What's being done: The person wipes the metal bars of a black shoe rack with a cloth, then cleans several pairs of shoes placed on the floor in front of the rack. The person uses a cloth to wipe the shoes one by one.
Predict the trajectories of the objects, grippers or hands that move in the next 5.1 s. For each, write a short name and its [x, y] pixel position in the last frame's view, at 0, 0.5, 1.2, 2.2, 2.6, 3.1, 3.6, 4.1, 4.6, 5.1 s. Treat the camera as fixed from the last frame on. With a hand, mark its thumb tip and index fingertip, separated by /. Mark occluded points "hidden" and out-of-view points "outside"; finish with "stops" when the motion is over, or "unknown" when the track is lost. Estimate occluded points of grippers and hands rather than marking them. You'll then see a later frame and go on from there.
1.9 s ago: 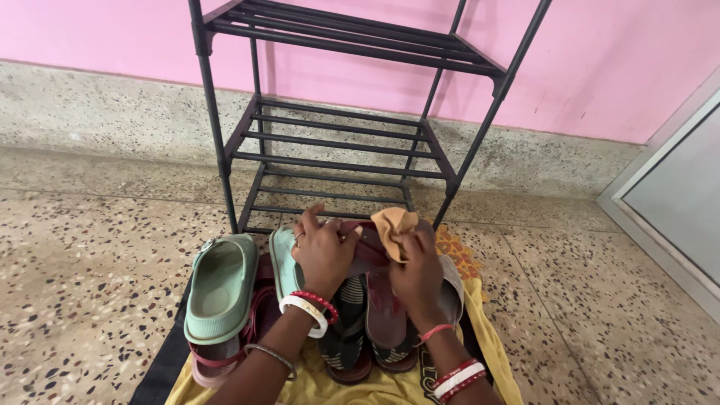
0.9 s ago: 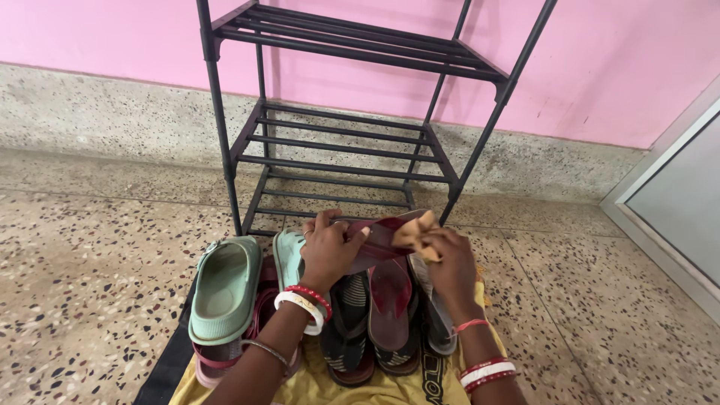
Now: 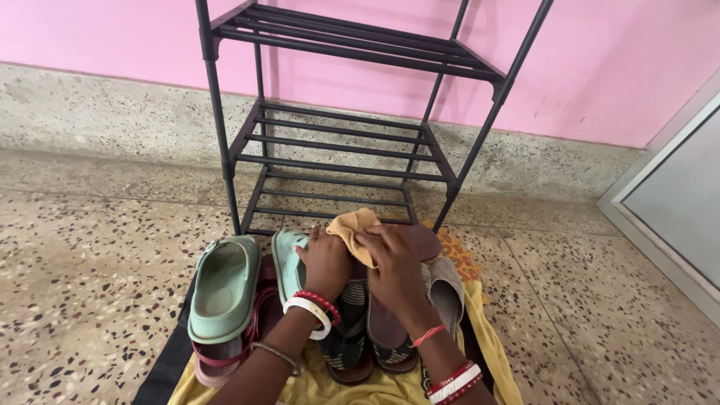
maroon flip-flop: [377, 243] [365, 243] [359, 238] [369, 220] [365, 218] [358, 227] [366, 243] [369, 242] [377, 249] [370, 247]
light orange wiping cloth: [354, 231] [391, 228] [382, 232] [373, 248] [356, 250] [391, 224] [399, 237] [393, 228] [395, 227] [390, 245]
left hand: [343, 253]/[338, 245] [344, 235]/[335, 237] [337, 235]/[324, 235] [357, 221]/[340, 221] [346, 223]/[332, 230] [339, 224]/[327, 232] [355, 230]/[340, 238] [362, 245]/[345, 240] [367, 250]/[354, 240] [360, 245]/[344, 236]
right hand: [375, 260]/[360, 236] [404, 248]/[396, 228] [402, 258]/[388, 239] [385, 264]/[372, 239] [366, 278]/[348, 256] [407, 241]/[397, 223] [409, 260]/[401, 234] [401, 243]/[402, 216] [415, 257]/[398, 226] [406, 266]/[394, 250]

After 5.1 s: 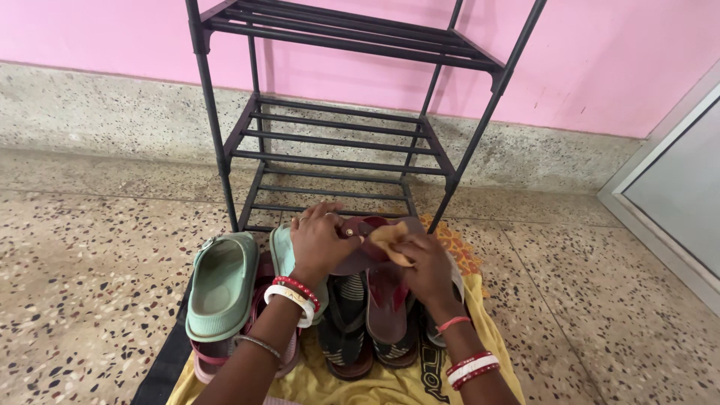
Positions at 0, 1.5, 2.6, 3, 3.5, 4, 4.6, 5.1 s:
maroon flip-flop: [369, 242] [365, 236] [377, 248] [368, 239] [370, 240] [363, 237] [381, 252] [375, 245]
light orange wiping cloth: [389, 240] [379, 237] [406, 229] [394, 237] [395, 237] [383, 226] [413, 236] [359, 220]
left hand: [358, 240]/[343, 231] [362, 249]/[352, 234] [366, 249]/[350, 237] [362, 242]/[344, 234] [363, 243]/[347, 236] [354, 244]/[343, 226] [365, 255]/[357, 237] [357, 244]/[349, 224]
right hand: [405, 260]/[393, 245] [392, 256]/[373, 240] [414, 253]/[409, 226] [404, 255]/[398, 242] [402, 255]/[396, 242] [393, 241]/[387, 216] [424, 257]/[414, 230] [371, 248]/[356, 215]

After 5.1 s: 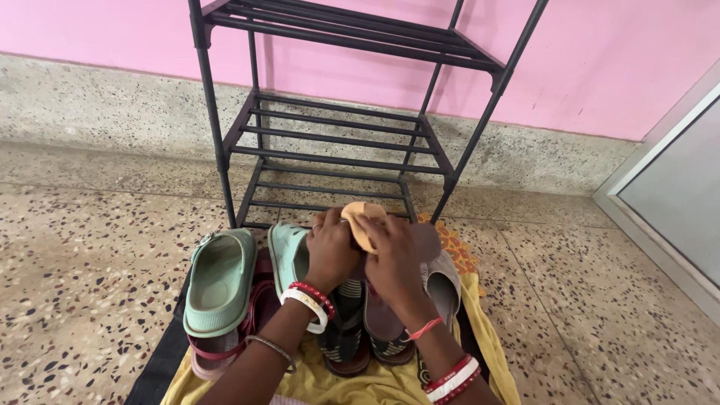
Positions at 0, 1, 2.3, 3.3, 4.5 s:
maroon flip-flop: [377, 245] [371, 229] [367, 213] [367, 217] [388, 254]
light orange wiping cloth: [361, 220] [378, 222] [356, 248] [395, 233] [393, 230]
left hand: [358, 245]/[351, 225] [354, 216]/[352, 205] [337, 195]/[348, 220] [356, 219]/[345, 233] [386, 259]/[373, 246]
right hand: [373, 248]/[359, 216] [379, 262]/[367, 230] [364, 275]/[349, 253] [410, 247]/[400, 232] [405, 243]/[403, 223]

